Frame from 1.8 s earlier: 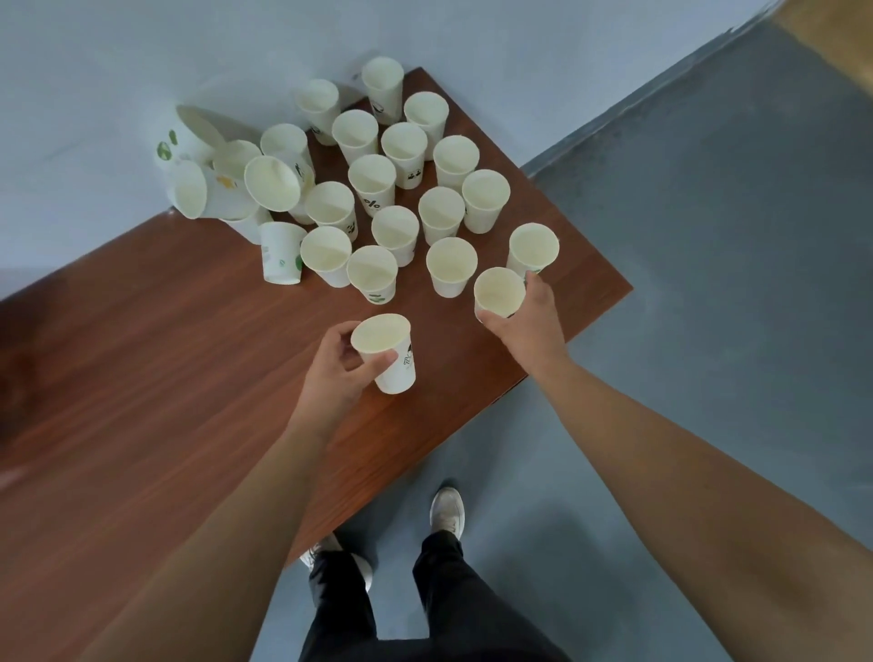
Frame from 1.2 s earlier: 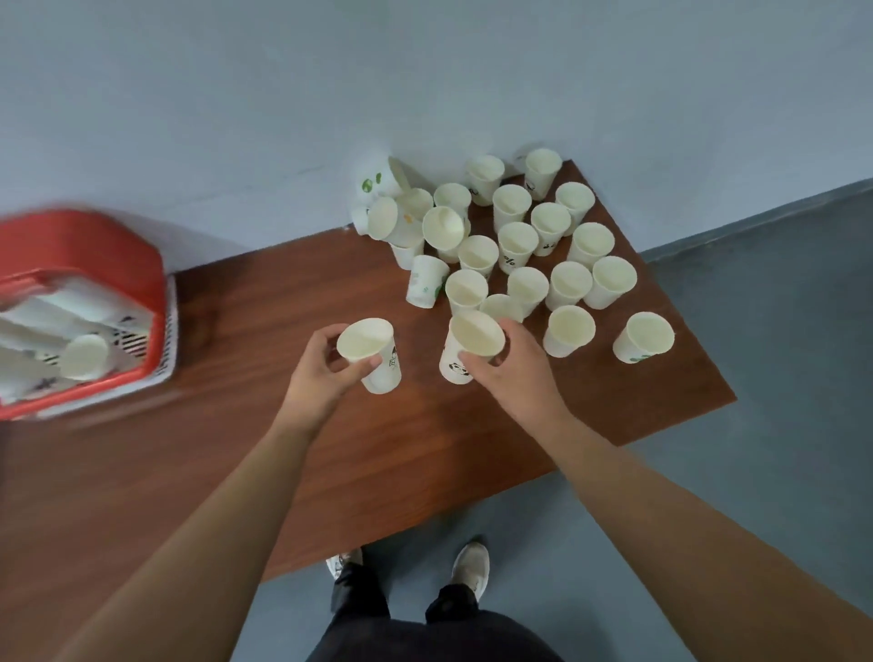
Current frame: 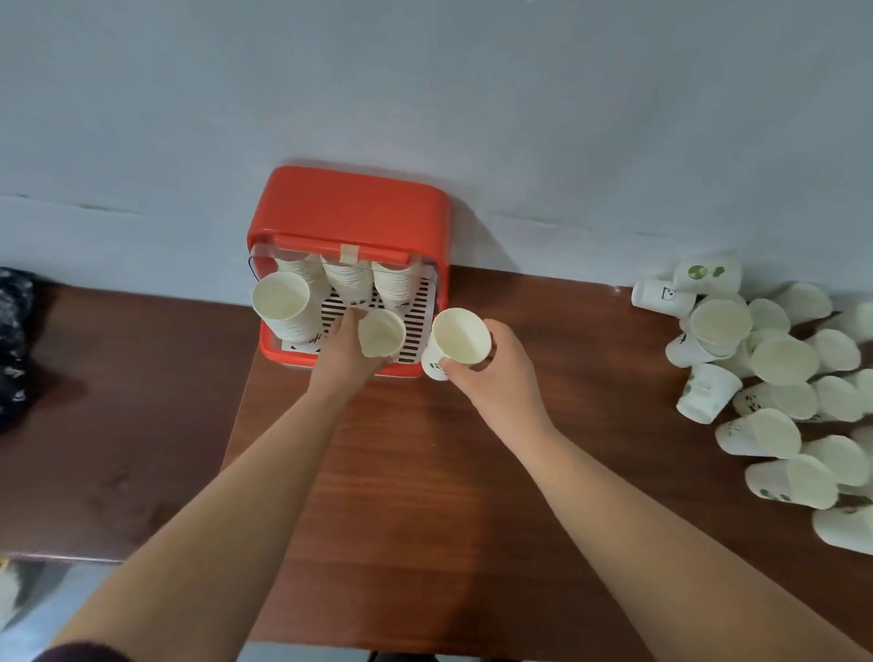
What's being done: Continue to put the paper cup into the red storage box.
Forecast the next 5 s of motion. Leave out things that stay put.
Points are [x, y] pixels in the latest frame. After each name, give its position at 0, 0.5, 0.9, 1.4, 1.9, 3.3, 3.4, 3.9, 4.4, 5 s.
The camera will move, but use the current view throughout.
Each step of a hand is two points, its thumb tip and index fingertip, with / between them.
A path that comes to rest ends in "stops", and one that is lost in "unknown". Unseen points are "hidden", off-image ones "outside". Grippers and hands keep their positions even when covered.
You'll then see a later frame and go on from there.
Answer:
white paper cup with black print: [454, 343] [386, 327] [380, 332] [380, 334] [380, 334] [380, 334] [380, 334] hidden hidden hidden
white paper cup with yellow print: [718, 325] [718, 325] [718, 325] [718, 325] [718, 325] [478, 442] [468, 440] [391, 346] [380, 333] hidden
white paper cup: [783, 360] [783, 360] [783, 360] [783, 360] [783, 360] [552, 457] [549, 456] [511, 414] [463, 342] [372, 331]
left hand: [395, 361]/[365, 316] [357, 326]/[365, 316] [366, 342]/[359, 317] [479, 406]/[478, 387] [731, 361]/[701, 308] [486, 464]/[484, 410] [480, 464]/[479, 414] [399, 372]/[378, 311] [395, 357]/[367, 304] [347, 333]/[344, 315]
right hand: [440, 362]/[470, 321] [369, 347]/[386, 306] [373, 356]/[390, 307] [614, 424]/[625, 400] [795, 401]/[839, 377] [577, 439]/[566, 441] [552, 451]/[560, 426] [506, 434]/[523, 387] [459, 353]/[493, 306] [368, 357]/[379, 303]

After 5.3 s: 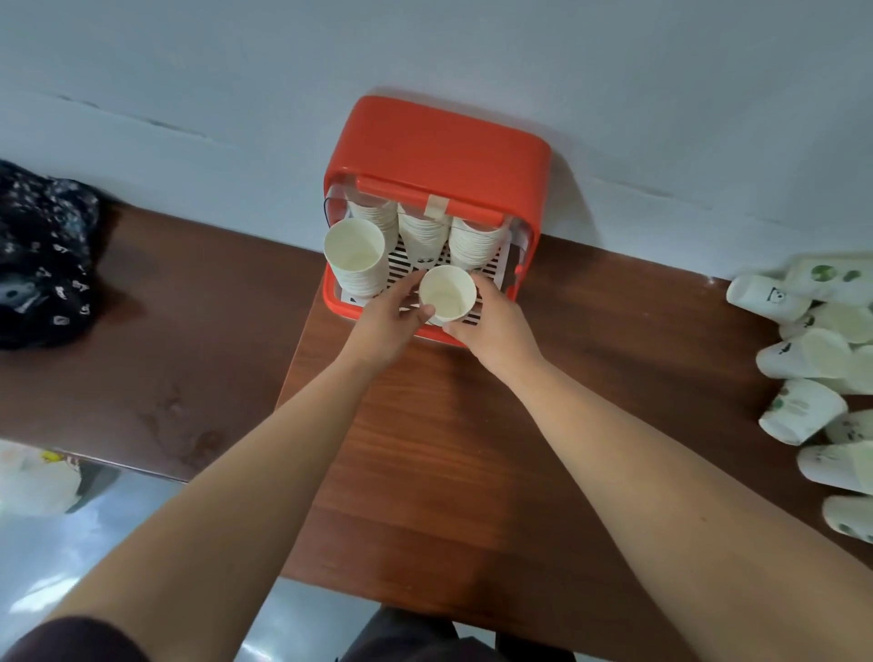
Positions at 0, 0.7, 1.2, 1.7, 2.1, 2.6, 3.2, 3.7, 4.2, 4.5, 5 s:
white paper cup with dark print: [850, 517] [850, 517] [850, 517] [871, 516] [865, 516] [637, 374] [443, 275] [445, 301] hidden hidden hidden
white paper cup: outside outside outside outside outside [807, 422] [562, 329] [496, 269] [454, 279] [461, 291] [446, 293]
left hand: [431, 308]/[425, 275] [583, 440]/[571, 404] outside outside outside [705, 433]/[669, 356] [468, 303]/[431, 247] [453, 322]/[444, 262] [432, 271]/[443, 266] [446, 294]/[447, 268] [420, 305]/[411, 285]
right hand: [443, 324]/[461, 275] [765, 531]/[782, 501] outside outside outside [834, 468]/outside [557, 355]/[598, 294] [489, 289]/[520, 241] [442, 300]/[477, 251] [456, 320]/[472, 265] [483, 321]/[507, 276]

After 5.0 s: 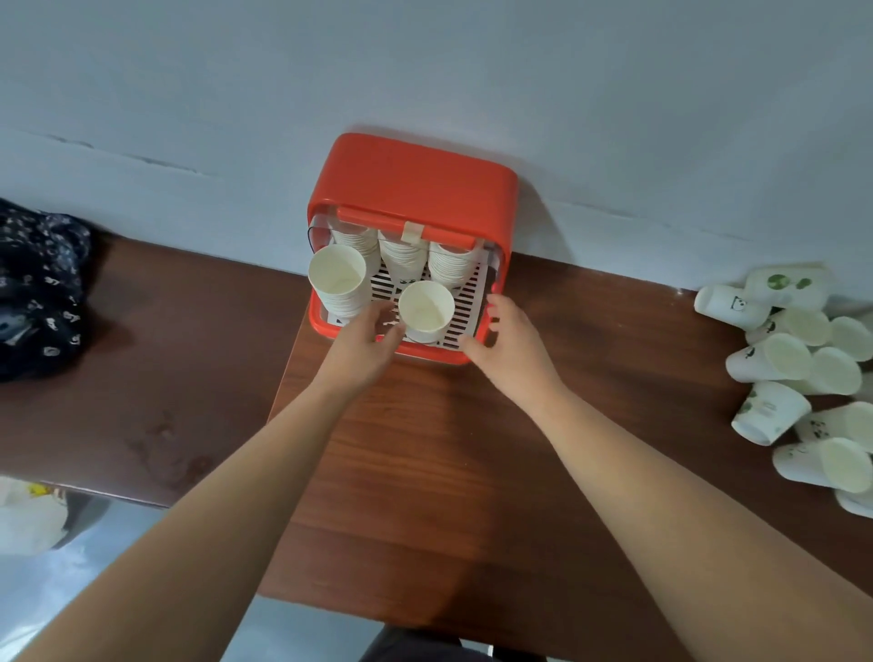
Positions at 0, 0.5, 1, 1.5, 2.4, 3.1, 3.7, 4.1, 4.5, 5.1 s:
white paper cup: [769, 359] [769, 359] [769, 359] [777, 358] [453, 306] [434, 288] [435, 326] hidden hidden hidden
white paper cup: [828, 373] [828, 373] [828, 373] [818, 368] [589, 319] [502, 302] [448, 284] [430, 309] [421, 309] [421, 309]
left hand: [400, 324]/[393, 305] [599, 382]/[584, 360] [829, 382]/[793, 336] [801, 379]/[776, 335] [476, 322]/[444, 279] [452, 307]/[416, 263] [418, 330]/[393, 281] [417, 320]/[408, 286] [409, 345]/[391, 317] [684, 408]/[669, 388]
right hand: [460, 337]/[482, 294] [753, 447]/[786, 415] outside [813, 383]/[849, 361] [591, 338]/[621, 284] [490, 322]/[520, 273] [439, 301]/[465, 253] [439, 336]/[443, 282] [450, 344]/[459, 308] [815, 449]/[825, 426]

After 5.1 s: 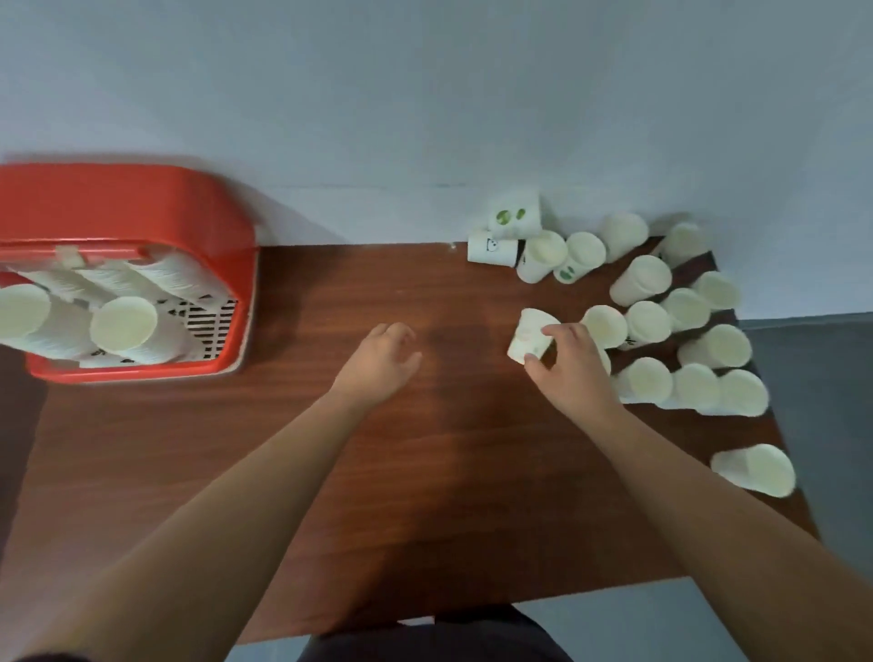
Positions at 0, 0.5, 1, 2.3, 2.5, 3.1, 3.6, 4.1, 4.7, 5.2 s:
white paper cup with green print: [532, 336] [536, 339] [491, 342] [138, 317] [130, 323] hidden hidden hidden hidden hidden
white paper cup with black print: [599, 363] [578, 363] [558, 361] [199, 317] [135, 289] [123, 318] [121, 324] [121, 324] hidden hidden
white paper cup: [642, 381] [642, 381] [642, 381] [642, 381] [642, 381] [642, 381] [642, 381] [642, 381] [639, 379] [621, 385]
white paper cup with green print: [754, 470] [754, 470] [754, 470] [754, 470] [754, 470] [754, 470] [754, 470] [754, 470] [738, 455] [700, 460]
left hand: [418, 355]/[412, 340] [565, 318]/[530, 295] [516, 314]/[494, 301] [156, 337]/[113, 299] [138, 350]/[94, 299] [93, 333]/[87, 303] [119, 388]/[115, 376] [440, 385]/[426, 370] [681, 411]/[667, 365] [655, 408]/[652, 361]
right hand: [528, 360]/[543, 337] [576, 369]/[610, 339] [561, 374]/[581, 337] [174, 328]/[199, 268] [112, 302]/[134, 245] [112, 335]/[126, 280] [228, 368]/[260, 330] [572, 407]/[586, 373] [753, 462]/[798, 437] [726, 477]/[755, 442]

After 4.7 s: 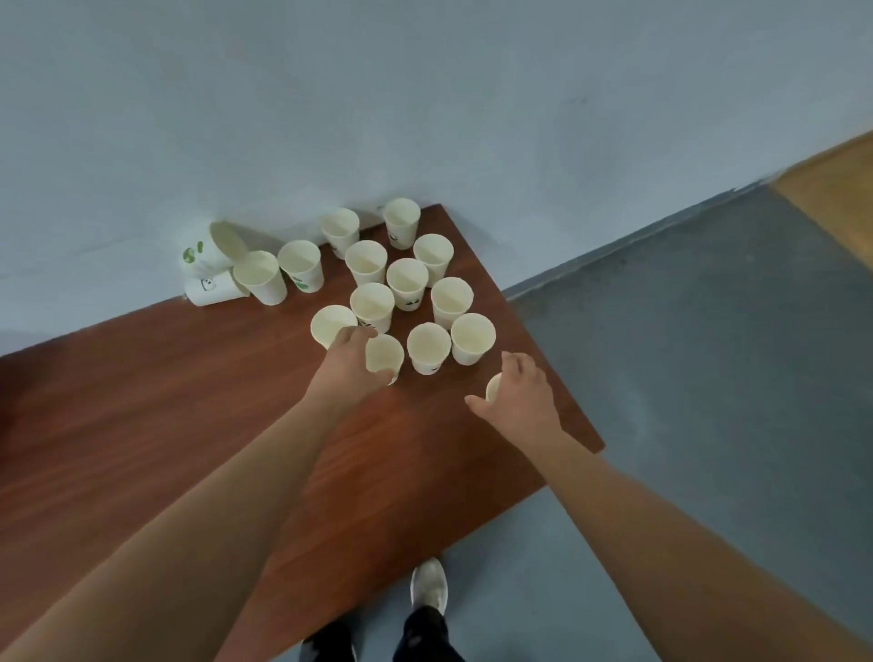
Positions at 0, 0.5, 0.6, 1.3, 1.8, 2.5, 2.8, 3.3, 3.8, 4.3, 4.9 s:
white paper cup: [383, 358] [377, 369] [355, 373] outside outside outside outside outside outside stops
white paper cup with green print: [496, 390] [468, 409] [447, 407] outside outside outside outside outside outside stops
left hand: [389, 376]/[374, 338] [383, 381]/[373, 338] [364, 385]/[348, 341] outside outside outside outside outside outside outside [190, 278]/[167, 240]
right hand: [466, 396]/[507, 356] [456, 419]/[481, 376] [437, 419]/[460, 376] outside outside outside outside outside outside [82, 456]/[140, 419] [266, 275]/[287, 253]

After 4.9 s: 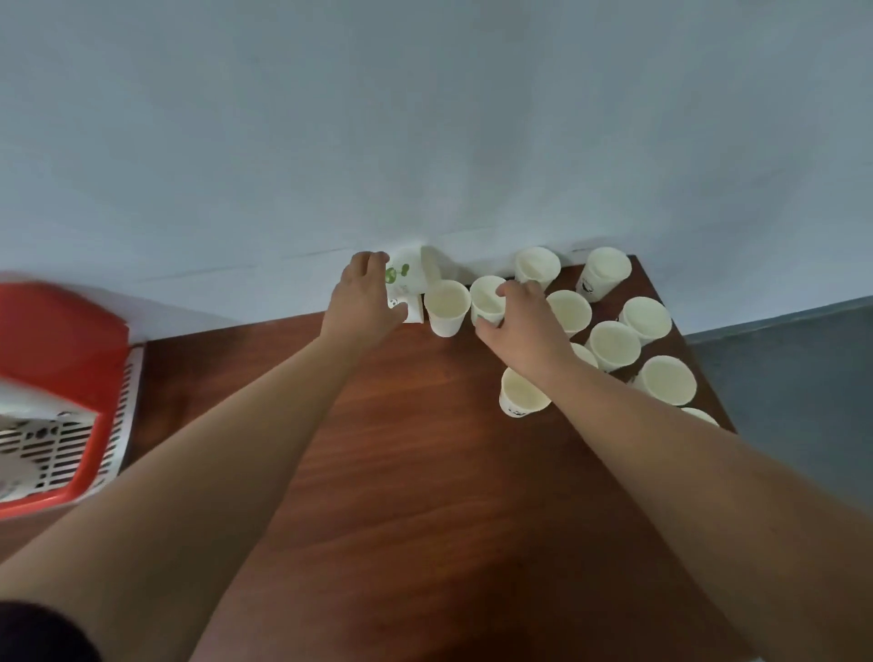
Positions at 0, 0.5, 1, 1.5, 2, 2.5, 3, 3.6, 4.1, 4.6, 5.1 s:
white paper cup with green logos: [409, 270] [404, 281] [191, 380] outside [43, 454] outside hidden hidden hidden hidden hidden
white paper cup: [446, 307] [448, 317] [327, 346] [119, 426] [104, 424] [23, 439] [62, 457] [42, 461] stops
white paper cup with black drawing: [408, 308] [408, 308] [408, 308] [408, 308] [408, 308] [408, 308] [408, 308] [408, 308] [405, 314] [383, 324] [66, 423]
white paper cup with green spots: [490, 299] [490, 299] [490, 299] [490, 299] [490, 299] [490, 299] [490, 299] [490, 299] [492, 304] [448, 312] [207, 377]
left hand: [399, 307]/[383, 262] [408, 304]/[391, 269] [215, 396]/[161, 352] outside [67, 472]/[11, 444] outside outside [170, 436]/[172, 420] [385, 325]/[393, 291] [397, 336]/[370, 301] [50, 436]/outside
right hand: [481, 322]/[503, 299] [465, 326]/[462, 327] [310, 338]/[317, 319] [44, 442]/[95, 371] [34, 453]/[78, 376] outside [25, 485]/[20, 428] [312, 398]/[329, 366] [485, 325]/[502, 306] [454, 323]/[458, 319] [152, 406]/[169, 335]

